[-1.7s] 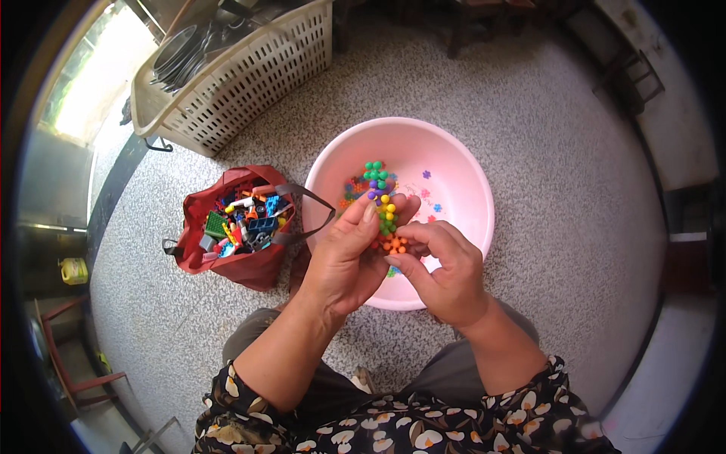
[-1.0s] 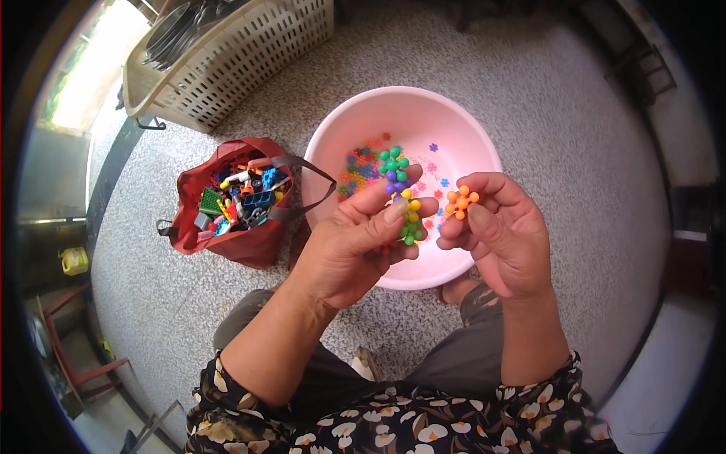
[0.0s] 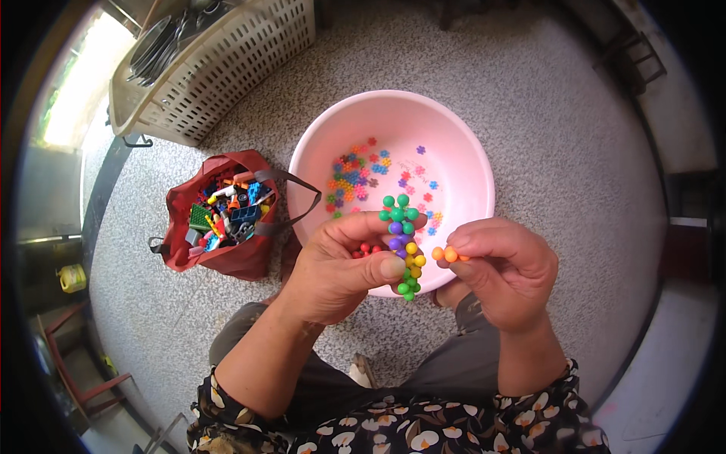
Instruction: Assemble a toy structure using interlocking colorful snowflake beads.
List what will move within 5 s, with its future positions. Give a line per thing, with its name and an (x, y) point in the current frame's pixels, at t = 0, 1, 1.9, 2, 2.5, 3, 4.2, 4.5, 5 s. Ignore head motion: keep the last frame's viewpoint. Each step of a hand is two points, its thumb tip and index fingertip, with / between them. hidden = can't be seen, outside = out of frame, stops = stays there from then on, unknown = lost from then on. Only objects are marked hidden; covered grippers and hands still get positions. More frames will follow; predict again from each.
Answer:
multicolored snowflake bead structure: (404, 247) (400, 245) (366, 206) (358, 201) (365, 220) (387, 227) (390, 235) stops
orange snowflake bead: (449, 254) (417, 248) (375, 200) (362, 195) (367, 203) (394, 220) (391, 228) stops
red snowflake bead: (366, 250) (363, 248) (375, 255) (383, 252) (428, 234) (430, 254) (423, 259) stops
left hand: (394, 260)/(413, 218) (396, 241)/(412, 233) (345, 200)/(386, 173) (333, 195)/(377, 168) (343, 221)/(376, 176) (389, 250)/(389, 181) (385, 248)/(395, 210) unknown
right hand: (455, 259)/(459, 242) (424, 254)/(424, 238) (371, 265)/(379, 235) (379, 257)/(384, 234) (432, 245)/(429, 217) (435, 260)/(437, 239) (426, 262)/(427, 251) stops

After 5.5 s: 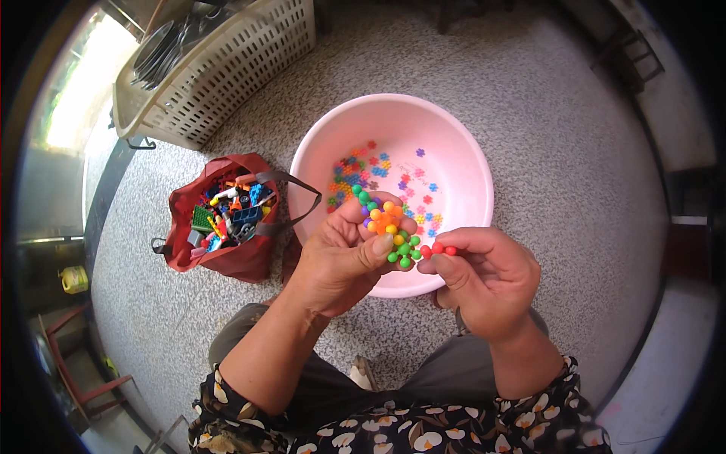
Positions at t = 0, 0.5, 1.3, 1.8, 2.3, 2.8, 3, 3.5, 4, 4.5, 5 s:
multicolored snowflake bead structure: (388, 228) (388, 233) (384, 249) (389, 261) (386, 254) (387, 262) (390, 257) (388, 266) (368, 207) (351, 239) (359, 248)
orange snowflake bead: (385, 218) (384, 225) (376, 259) (390, 278) (381, 268) (381, 274) (385, 267) (382, 274) (361, 218) (347, 259) (350, 266)
red snowflake bead: (438, 250) (445, 241) (438, 236) (419, 246) (426, 240) (429, 239) (427, 233) (420, 245) (382, 166) (374, 201) (382, 222)
left hand: (385, 242)/(394, 200) (394, 253)/(390, 192) (355, 238)/(377, 230) (365, 236)/(392, 218) (361, 230)/(389, 220) (365, 235)/(394, 221) (370, 230)/(398, 219) (379, 228)/(407, 234) (340, 184)/(370, 165) (324, 215)/(354, 182) (344, 230)/(372, 200)
right hand: (434, 262)/(436, 245) (440, 255)/(444, 234) (436, 251)/(440, 224) (419, 256)/(426, 236) (429, 248)/(433, 229) (429, 247)/(436, 228) (425, 245)/(431, 226) (425, 251)/(423, 231) (375, 256)/(379, 223) (383, 243)/(378, 224) (422, 239)/(415, 216)

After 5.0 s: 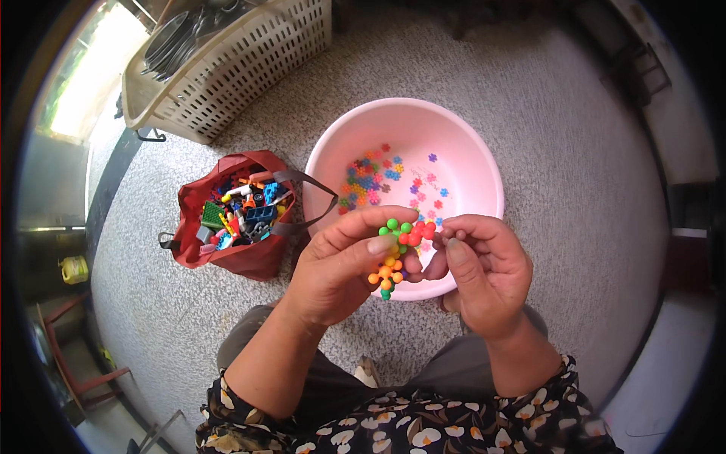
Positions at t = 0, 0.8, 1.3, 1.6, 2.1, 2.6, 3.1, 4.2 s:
multicolored snowflake bead structure: (395, 257) (398, 249) (411, 234) (413, 233) (319, 181) (386, 235) (429, 243) (399, 231)
orange snowflake bead: (386, 274) hidden hidden hidden (313, 190) (380, 263) hidden hidden
red snowflake bead: (419, 233) (420, 241) (429, 233) (422, 230) (410, 226) (399, 221) (444, 236) hidden
brown snowflake bead: (447, 237) (452, 262) (444, 241) (440, 240) (320, 142) (407, 235) (453, 252) hidden
left hand: (383, 239)/(408, 211) (410, 273)/(410, 215) (416, 248)/(419, 217) (420, 240)/(421, 218) (304, 150)/(324, 134) (388, 227)/(402, 211) (434, 240)/(445, 229) (397, 196)/(412, 198)
right hand: (454, 250)/(448, 228) (445, 274)/(451, 245) (443, 251)/(450, 226) (440, 250)/(444, 226) (450, 245)/(452, 238) (448, 241)/(447, 231) (418, 253)/(422, 243) (474, 228)/(467, 227)

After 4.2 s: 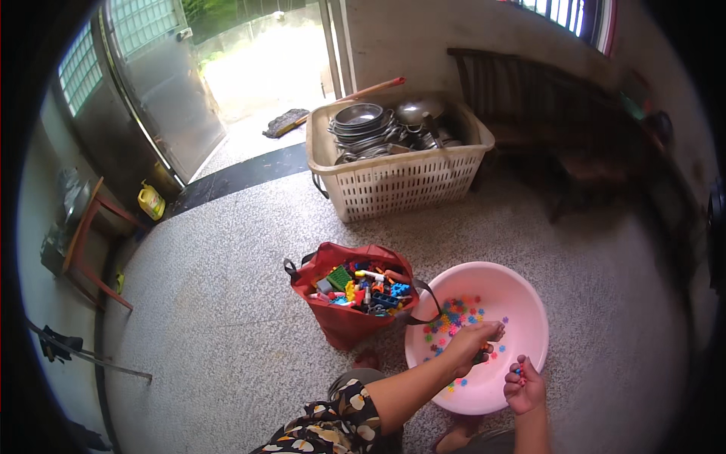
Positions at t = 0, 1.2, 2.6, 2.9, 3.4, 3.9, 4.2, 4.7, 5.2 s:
multicolored snowflake bead structure: (488, 344) outside hidden (131, 131) (178, 72) (194, 67) (209, 54) (234, 49) (249, 46)
orange snowflake bead: hidden hidden hidden hidden (176, 73) (193, 67) (208, 54) (233, 49) (248, 46)
red snowflake bead: hidden hidden hidden (135, 129) (181, 71) (197, 66) (213, 53) (239, 48) hidden
handful of loose snowflake beads: (520, 375) (472, 453) hidden hidden hidden hidden hidden hidden hidden
left hand: (497, 322)/(502, 327) (354, 436)/(370, 436) (112, 164)/(114, 160) (133, 131)/(135, 128) (178, 71)/(182, 71) (195, 66)/(199, 66) (211, 53)/(214, 53) (239, 47)/(241, 48) (254, 44)/(255, 45)
right hand: (526, 360)/(522, 358) (465, 444)/(457, 443) (233, 102)/(233, 107) (271, 111)/(272, 112) (273, 109)/(277, 110) (260, 70)/(261, 72) (250, 74)/(251, 76) (264, 66)/(264, 69) (264, 55)/(264, 57)

